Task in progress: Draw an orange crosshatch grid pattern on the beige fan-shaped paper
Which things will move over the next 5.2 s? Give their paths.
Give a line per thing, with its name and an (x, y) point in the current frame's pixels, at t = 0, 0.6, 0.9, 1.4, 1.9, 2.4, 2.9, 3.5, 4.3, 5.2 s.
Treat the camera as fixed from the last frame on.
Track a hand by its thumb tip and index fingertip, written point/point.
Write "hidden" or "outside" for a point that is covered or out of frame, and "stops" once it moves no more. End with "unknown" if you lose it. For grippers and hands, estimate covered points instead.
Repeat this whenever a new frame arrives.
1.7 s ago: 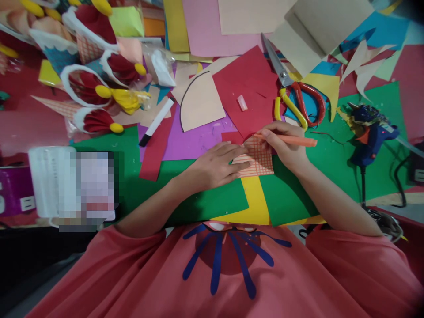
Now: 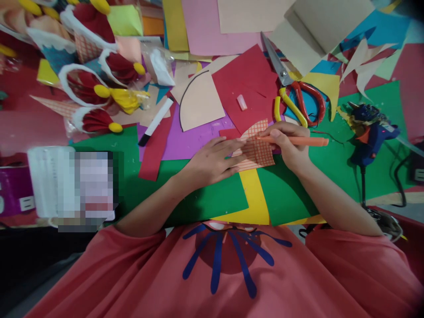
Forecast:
orange marker pen: (293, 140) (281, 138) (279, 137) (282, 137) (287, 137) (280, 139) (286, 139) (278, 141) stops
beige fan-shaped paper with orange grid: (255, 148) (255, 147) (255, 147) (255, 147) (255, 146) (252, 141) (252, 140) (251, 137) stops
left hand: (239, 169)/(245, 158) (235, 162)/(246, 154) (235, 161)/(245, 154) (236, 162)/(246, 155) (236, 162)/(246, 154) (236, 160)/(245, 148) (235, 158)/(244, 146) stops
right hand: (268, 129)/(261, 140) (259, 131)/(258, 136) (258, 131)/(258, 136) (261, 133)/(260, 141) (265, 132)/(264, 142) (259, 134)/(254, 139) (263, 134)/(257, 141) (257, 136)/(254, 143) (258, 136)/(256, 146) (259, 140)/(259, 149)

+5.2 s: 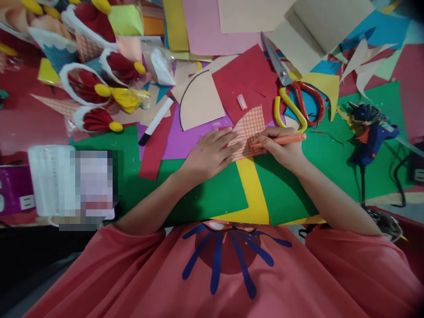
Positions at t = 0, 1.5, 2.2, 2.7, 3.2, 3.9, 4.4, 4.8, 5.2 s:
orange marker pen: (280, 140) (287, 139) (279, 135) (279, 135) (289, 137) (278, 137) (284, 136) (279, 138) (277, 138)
beige fan-shaped paper with orange grid: (250, 137) (254, 143) (256, 147) (256, 147) (256, 146) (256, 145) (256, 145) (254, 139) (254, 139)
left hand: (234, 155)/(243, 145) (236, 160)/(243, 151) (238, 165)/(247, 155) (237, 165)/(247, 155) (238, 164)/(246, 153) (237, 161)/(245, 153) (237, 162)/(245, 152) (235, 159)/(245, 148) (236, 160)/(244, 147)
right hand: (259, 139)/(259, 149) (266, 129)/(258, 137) (257, 129)/(254, 130) (257, 129)/(254, 133) (265, 126)/(260, 133) (257, 131)/(253, 137) (261, 131)/(258, 140) (258, 131)/(255, 137) (256, 134)/(252, 139)

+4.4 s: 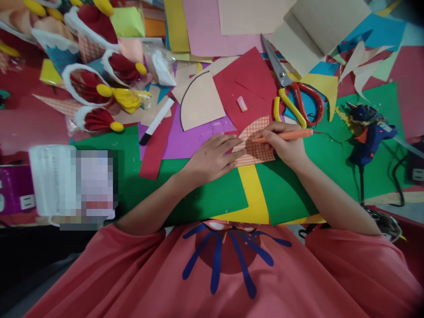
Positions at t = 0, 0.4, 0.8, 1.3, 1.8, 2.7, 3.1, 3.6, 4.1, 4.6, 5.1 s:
orange marker pen: (284, 136) (279, 138) (277, 138) (284, 136) (279, 138) (288, 141) (280, 142) (280, 142) (278, 144) (289, 139) (280, 136)
beige fan-shaped paper with orange grid: (256, 145) (254, 139) (254, 139) (254, 138) (253, 136) (254, 136) (253, 136) (254, 135) (253, 136) (254, 137) (258, 150)
left hand: (237, 162)/(245, 152) (235, 159)/(245, 148) (236, 160)/(244, 147) (236, 158)/(244, 146) (235, 157)/(242, 144) (235, 157)/(243, 147) (234, 157)/(243, 147) (234, 157)/(244, 148) (236, 157)/(243, 147) (235, 158)/(244, 149) (238, 166)/(247, 158)
right hand: (261, 131)/(258, 140) (258, 131)/(255, 137) (256, 134)/(252, 139) (261, 131)/(258, 140) (254, 134)/(253, 139) (258, 136)/(257, 143) (254, 140)/(253, 147) (255, 141)/(256, 149) (252, 149)/(259, 156) (267, 131)/(259, 141) (259, 132)/(255, 133)

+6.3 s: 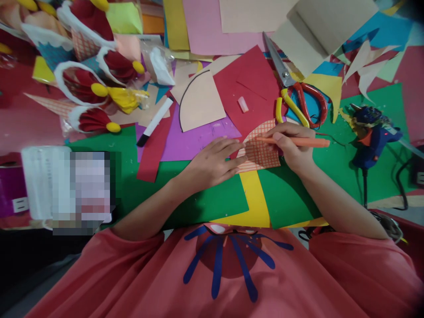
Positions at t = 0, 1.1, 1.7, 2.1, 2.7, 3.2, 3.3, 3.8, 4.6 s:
orange marker pen: (294, 141) (282, 141) (284, 144) (280, 144) (285, 145) (280, 146) (281, 146) (280, 147) (287, 140)
beige fan-shaped paper with orange grid: (260, 150) (257, 143) (257, 140) (257, 139) (255, 135) (254, 135) (254, 135) (254, 135) (261, 149)
left hand: (239, 167)/(246, 159) (237, 164)/(247, 155) (236, 161)/(246, 148) (236, 160)/(244, 148) (236, 159)/(246, 144) (236, 159)/(245, 144) (236, 159)/(244, 144) (236, 159)/(244, 145) (240, 170)/(247, 158)
right hand: (270, 133)/(262, 140) (260, 138)/(255, 144) (262, 138)/(255, 142) (258, 139)/(253, 144) (263, 139)/(257, 144) (256, 143)/(253, 150) (257, 143)/(254, 152) (255, 145)/(253, 154) (264, 134)/(260, 139)

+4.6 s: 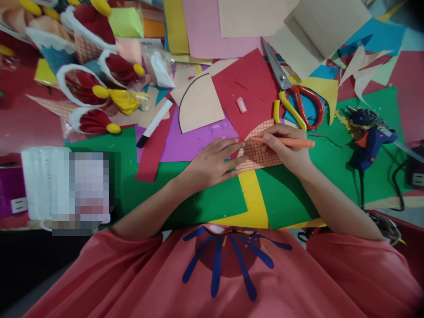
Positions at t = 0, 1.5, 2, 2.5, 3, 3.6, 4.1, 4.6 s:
orange marker pen: (284, 141) (277, 143) (282, 144) (276, 145) (277, 146) (278, 148) (279, 148) (276, 152)
right hand: (262, 135)/(258, 140) (256, 139)/(252, 144) (261, 137)/(256, 143) (255, 141)/(251, 147) (255, 144)/(252, 151) (255, 146)/(253, 154) (255, 147)/(253, 156) (256, 152)/(260, 162)

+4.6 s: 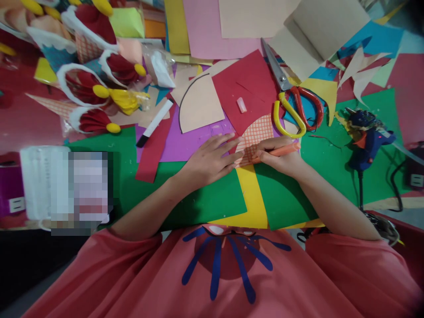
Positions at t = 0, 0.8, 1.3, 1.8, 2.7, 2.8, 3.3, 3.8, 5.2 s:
orange marker pen: (276, 153) (282, 142) (272, 142) (272, 142) (276, 147) (278, 148) (272, 142) (276, 146) (276, 149)
right hand: (256, 152)/(259, 163) (257, 139)/(253, 137) (252, 140)/(250, 139) (252, 141)/(249, 140) (252, 147)/(249, 149) (253, 146)/(250, 149) (252, 140)/(249, 139) (255, 144)/(252, 144) (254, 148)/(253, 154)

